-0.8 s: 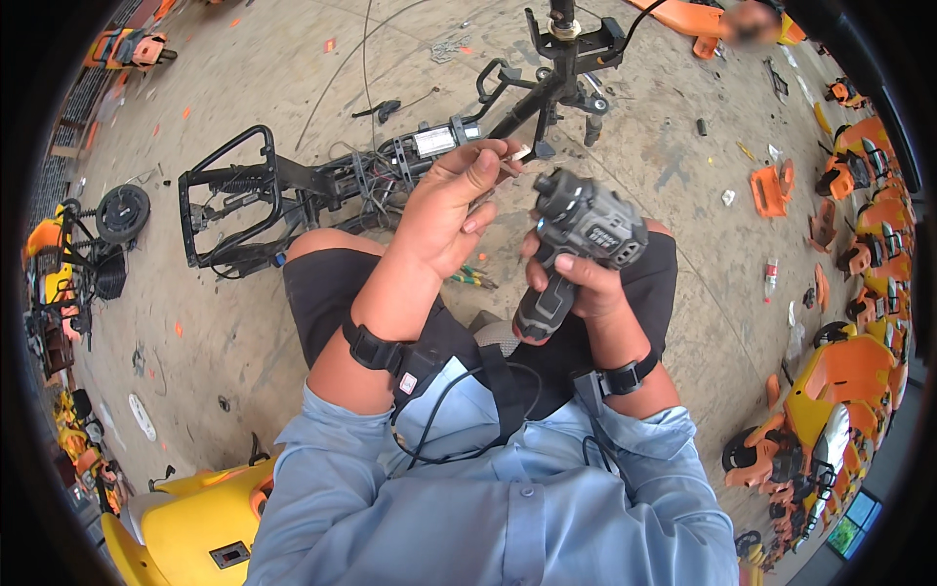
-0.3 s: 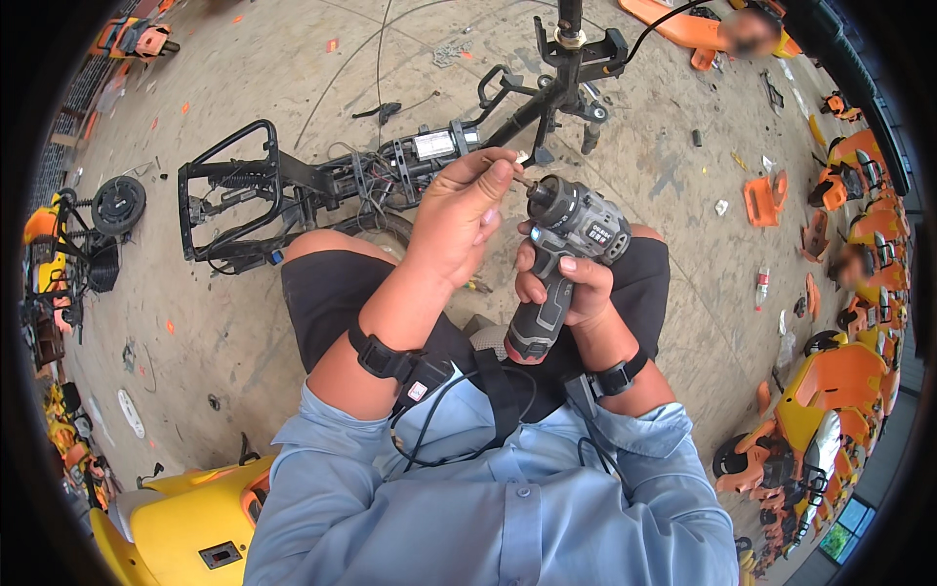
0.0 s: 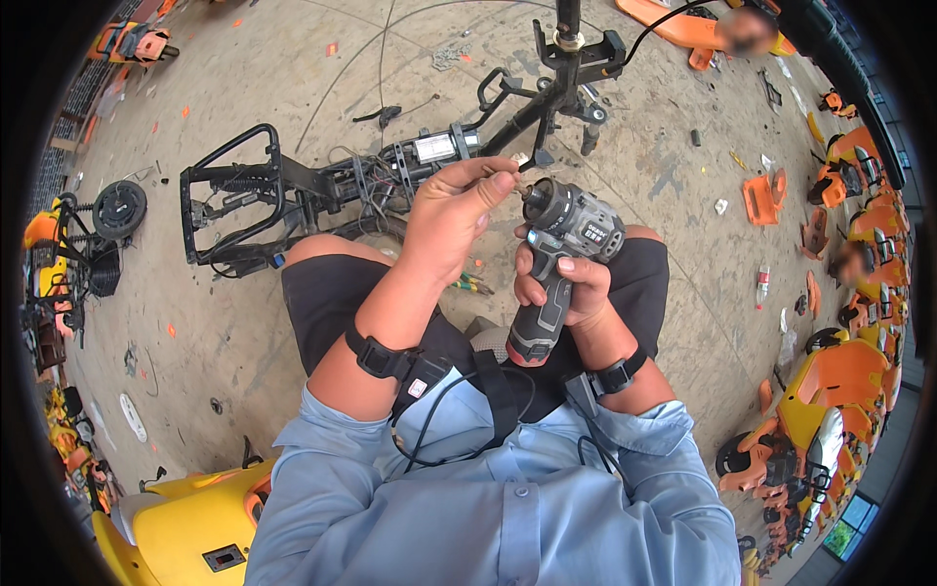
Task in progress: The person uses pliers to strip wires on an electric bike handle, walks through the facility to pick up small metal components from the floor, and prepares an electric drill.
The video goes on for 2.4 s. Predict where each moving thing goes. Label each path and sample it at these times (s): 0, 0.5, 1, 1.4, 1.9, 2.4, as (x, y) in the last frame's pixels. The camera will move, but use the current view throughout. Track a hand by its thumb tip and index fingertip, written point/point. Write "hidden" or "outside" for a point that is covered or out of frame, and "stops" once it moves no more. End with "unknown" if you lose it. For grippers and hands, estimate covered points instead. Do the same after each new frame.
left hand: (502, 177)/(511, 169) (508, 198)/(514, 188) (521, 211)/(524, 181) (522, 209)/(517, 173) (513, 193)/(501, 143) (515, 193)/(505, 152)
right hand: (572, 265)/(518, 229) (582, 256)/(520, 244) (579, 250)/(518, 239) (580, 252)/(518, 240) (575, 245)/(513, 236) (581, 254)/(520, 242)

